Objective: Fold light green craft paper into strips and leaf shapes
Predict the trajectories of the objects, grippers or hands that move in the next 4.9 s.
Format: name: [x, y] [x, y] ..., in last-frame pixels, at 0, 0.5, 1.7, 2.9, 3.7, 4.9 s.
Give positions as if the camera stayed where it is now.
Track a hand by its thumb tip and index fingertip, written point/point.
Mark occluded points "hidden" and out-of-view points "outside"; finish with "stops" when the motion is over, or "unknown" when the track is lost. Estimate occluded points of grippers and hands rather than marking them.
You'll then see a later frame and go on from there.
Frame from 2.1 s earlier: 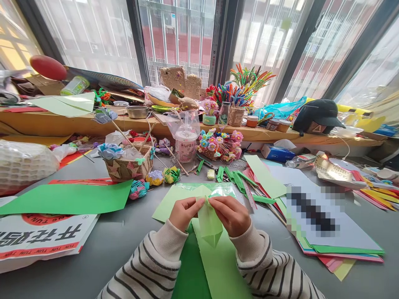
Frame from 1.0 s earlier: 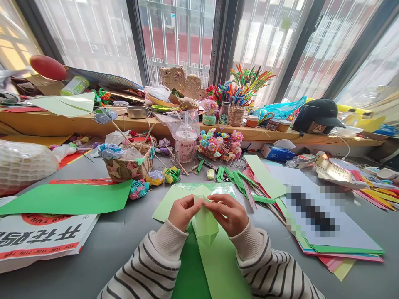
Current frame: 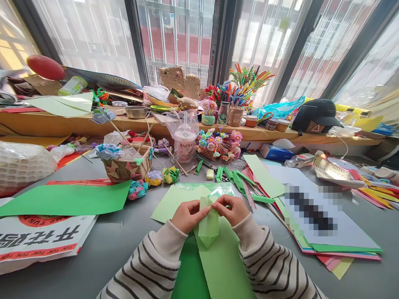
small folded light green paper: [208, 222] [209, 229] [208, 233] [209, 232] [208, 226] [215, 206]
left hand: [212, 209]/[210, 212] [213, 215]/[214, 214] [214, 216]/[213, 221] [208, 207]/[208, 206] [206, 203]/[197, 195] [200, 192]/[200, 190]
right hand: [212, 204]/[215, 209] [212, 208]/[214, 211] [210, 206]/[212, 211] [210, 210]/[210, 212] [211, 208]/[210, 211] [220, 194]/[222, 197]

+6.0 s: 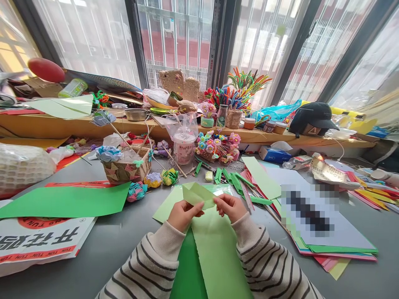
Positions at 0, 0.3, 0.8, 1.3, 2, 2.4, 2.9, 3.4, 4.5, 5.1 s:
small folded light green paper: [198, 196] [199, 191] [201, 189] [205, 190] [207, 191] [206, 191] [203, 192] [201, 193] [203, 197] [207, 193]
left hand: [205, 203]/[203, 203] [207, 206]/[205, 207] [202, 201]/[201, 206] [207, 206]/[205, 205] [209, 211]/[201, 199] [209, 210]/[200, 198] [210, 210]/[200, 198] [210, 211]/[201, 198] [210, 214]/[198, 198] [209, 209]/[198, 195]
right hand: [213, 199]/[215, 205] [211, 201]/[212, 207] [218, 202]/[208, 193] [212, 206]/[208, 205] [212, 203]/[211, 205] [210, 204]/[213, 196] [209, 203]/[212, 207] [209, 205]/[211, 208] [217, 196]/[216, 201] [210, 205]/[212, 212]

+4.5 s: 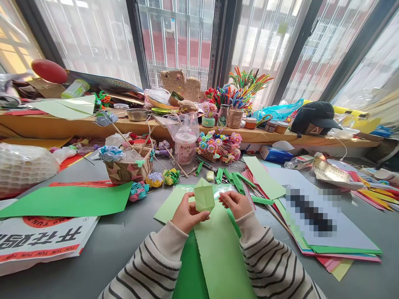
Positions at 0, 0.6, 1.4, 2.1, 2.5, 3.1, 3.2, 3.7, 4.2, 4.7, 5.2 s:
small folded light green paper: [204, 197] [208, 193] [211, 195] [212, 194] [211, 194] [210, 194] [212, 196] [212, 214] [206, 210] stops
left hand: [212, 213]/[199, 197] [210, 209]/[199, 195] [211, 212]/[198, 197] [209, 208]/[197, 195] [208, 208]/[197, 195] [208, 208]/[196, 195] [208, 209]/[197, 195] [203, 223]/[202, 203] [201, 205]/[203, 202] [203, 199]/[205, 204] [204, 203]/[206, 202]
right hand: [219, 195]/[218, 201] [211, 204]/[213, 211] [212, 211]/[212, 212] [212, 208]/[213, 213] [214, 209]/[214, 211] [213, 209]/[214, 211] [212, 209]/[213, 211] [217, 204]/[216, 203] [215, 204]/[210, 199] [214, 205]/[208, 201] [214, 201]/[209, 202]

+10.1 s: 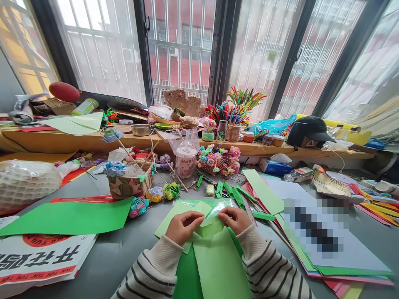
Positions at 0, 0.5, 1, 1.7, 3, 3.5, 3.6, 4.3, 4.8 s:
small folded light green paper: [211, 225] [211, 225] [204, 219] [204, 222] [206, 224] stops
left hand: [205, 220]/[206, 220] [209, 227]/[206, 227] [208, 223]/[200, 213] [207, 223]/[201, 216] [207, 221]/[205, 219] stops
right hand: [218, 215]/[218, 220] [218, 211]/[216, 211] [213, 217]/[214, 222] [210, 222]/[212, 221] [210, 221]/[208, 220] [211, 219]/[210, 221] stops

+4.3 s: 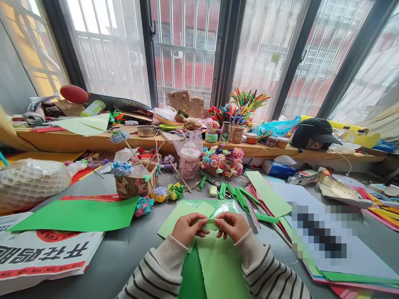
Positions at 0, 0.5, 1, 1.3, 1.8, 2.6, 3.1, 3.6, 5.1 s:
right hand: [215, 220]/[215, 223] [214, 222]/[214, 223] [215, 219]/[216, 223] [229, 206]/[228, 209] [216, 221]/[214, 224] [220, 218]/[218, 217] [216, 224]/[215, 227] [216, 224]/[214, 226] [213, 225]/[212, 225]

